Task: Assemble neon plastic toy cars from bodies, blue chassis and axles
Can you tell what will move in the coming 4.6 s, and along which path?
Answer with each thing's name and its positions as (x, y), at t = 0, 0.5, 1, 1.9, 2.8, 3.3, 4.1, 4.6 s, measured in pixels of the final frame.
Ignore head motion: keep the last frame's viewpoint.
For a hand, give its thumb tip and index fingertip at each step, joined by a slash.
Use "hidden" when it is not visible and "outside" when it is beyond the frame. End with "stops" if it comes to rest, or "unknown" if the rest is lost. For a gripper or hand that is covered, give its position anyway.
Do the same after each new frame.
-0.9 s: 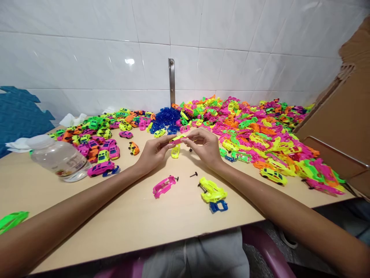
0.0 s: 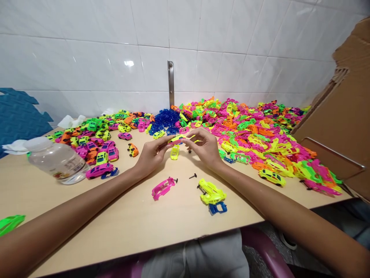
yellow and pink toy car: (178, 140) (178, 140) (178, 142) (181, 143) (183, 146) (177, 154) (179, 153) (169, 142)
left hand: (171, 146)/(175, 136) (172, 146)/(176, 136) (170, 147)/(174, 144) (173, 148)/(178, 141) (176, 149)/(180, 141) (178, 158)/(182, 153) (179, 159)/(178, 161) (176, 145)/(173, 145)
right hand: (184, 141)/(186, 137) (186, 142)/(182, 137) (185, 143)/(184, 142) (187, 149)/(190, 147) (187, 150)/(196, 153) (185, 155)/(179, 152) (180, 160)/(184, 160) (181, 149)/(186, 150)

